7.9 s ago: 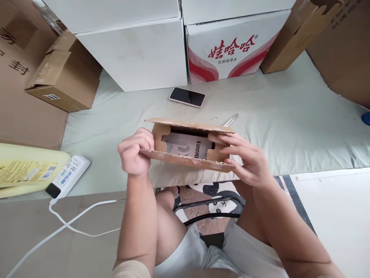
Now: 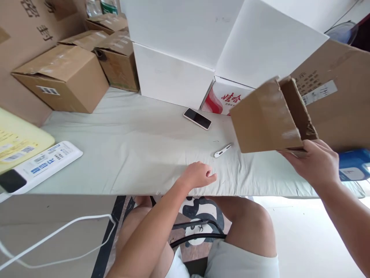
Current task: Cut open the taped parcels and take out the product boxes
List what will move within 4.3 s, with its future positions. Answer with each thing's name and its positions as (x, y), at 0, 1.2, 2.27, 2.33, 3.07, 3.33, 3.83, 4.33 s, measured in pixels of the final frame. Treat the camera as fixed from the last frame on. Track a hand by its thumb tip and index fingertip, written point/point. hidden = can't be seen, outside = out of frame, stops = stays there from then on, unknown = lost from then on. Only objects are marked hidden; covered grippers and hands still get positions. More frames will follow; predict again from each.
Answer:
brown cardboard parcel: (273, 117) (265, 107) (268, 108) stops
white utility knife: (223, 151) (223, 151) (223, 151) (223, 151) (223, 151) (223, 151) (226, 148) (258, 162)
brown cardboard parcel with barcode label: (61, 79) (61, 79) (82, 84) (86, 83) (196, 155) (190, 161) (183, 162) (201, 160)
left hand: (214, 176)/(204, 178) (215, 169)/(205, 169) unknown
right hand: (279, 149)/(297, 155) (262, 111)/(279, 100) (64, 104)/(58, 89) (69, 104)/(64, 89) (215, 175)/(210, 169) (232, 161)/(228, 166) (224, 149)/(220, 146) (250, 162)/(245, 160)

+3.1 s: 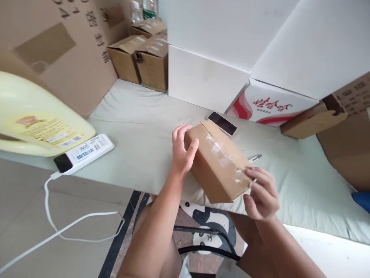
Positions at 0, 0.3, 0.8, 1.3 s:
white utility knife: (253, 158) (253, 158) (253, 159) (309, 190)
brown cardboard parcel with barcode label: (219, 162) (209, 167) (201, 167) (221, 168)
left hand: (194, 139)/(189, 128) (208, 142)/(202, 130) (208, 141)/(204, 131) (217, 146)/(211, 136)
right hand: (244, 192)/(239, 185) (264, 178)/(258, 183) (251, 160)/(246, 156) (296, 188)/(289, 183)

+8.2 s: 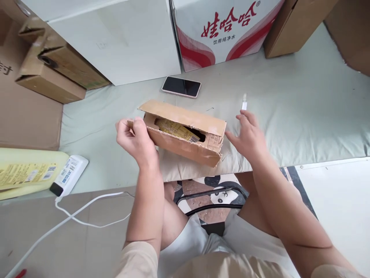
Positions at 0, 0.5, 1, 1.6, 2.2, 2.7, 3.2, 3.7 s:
white utility knife: (245, 107) (242, 119) stops
brown cardboard parcel with barcode label: (182, 134) (198, 154) (199, 154) (202, 153) (186, 142) (142, 140) (95, 138) (95, 138)
yellow cream puff snack box: (176, 130) (176, 130) (176, 130) (196, 159) (81, 59) (11, 119) (231, 131) (205, 46)
left hand: (136, 118)/(137, 132) (163, 171)/(175, 175) (155, 162)/(147, 169) (192, 171)/(200, 163) unknown
right hand: (226, 131)/(231, 117) (235, 160)/(240, 164) (268, 174)/(243, 167) (251, 171)/(246, 169) (218, 169)/(224, 134) (182, 164)/(173, 136) (274, 125)/(257, 106) (223, 56)/(231, 49)

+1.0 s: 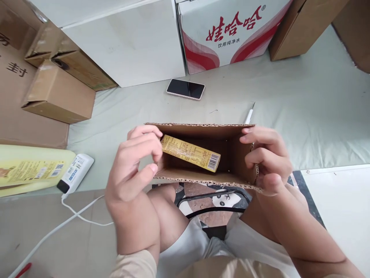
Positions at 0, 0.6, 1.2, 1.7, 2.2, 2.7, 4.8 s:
brown cardboard parcel with barcode label: (202, 156) (205, 155) (190, 144) (147, 141) (102, 137) stops
yellow cream puff snack box: (191, 153) (204, 162) hidden hidden (244, 136) (211, 47) (279, 33)
left hand: (159, 163)/(151, 170) (195, 173)/(203, 165) unknown
right hand: (273, 179)/(247, 171) (255, 175)/(250, 172) (221, 171)/(228, 137) (185, 165)/(177, 137) (279, 128)/(262, 109) (228, 59)/(236, 52) (127, 120)/(144, 115)

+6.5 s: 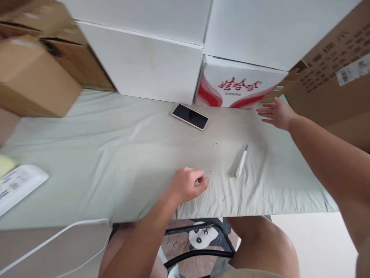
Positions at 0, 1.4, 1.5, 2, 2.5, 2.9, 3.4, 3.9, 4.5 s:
white utility knife: (242, 161) (242, 161) (242, 161) (245, 159) (304, 167) (266, 206) (245, 201) (275, 212) (242, 204)
brown cardboard parcel with tape patches: (35, 77) (108, 131) (159, 157) (191, 174) (207, 181) (223, 188) (220, 188) (220, 186) (222, 185)
left hand: (206, 179)/(195, 185) (35, 187)/(43, 179) (86, 163)/(77, 152) (171, 149)/(166, 138) unknown
right hand: (273, 98)/(260, 106) (131, 161)/(124, 137) (183, 191)/(177, 177) (238, 165)/(237, 160) (293, 173)/(286, 162) (250, 197)/(238, 181) (231, 194)/(222, 186) (252, 198)/(245, 193) (231, 195)/(221, 191)

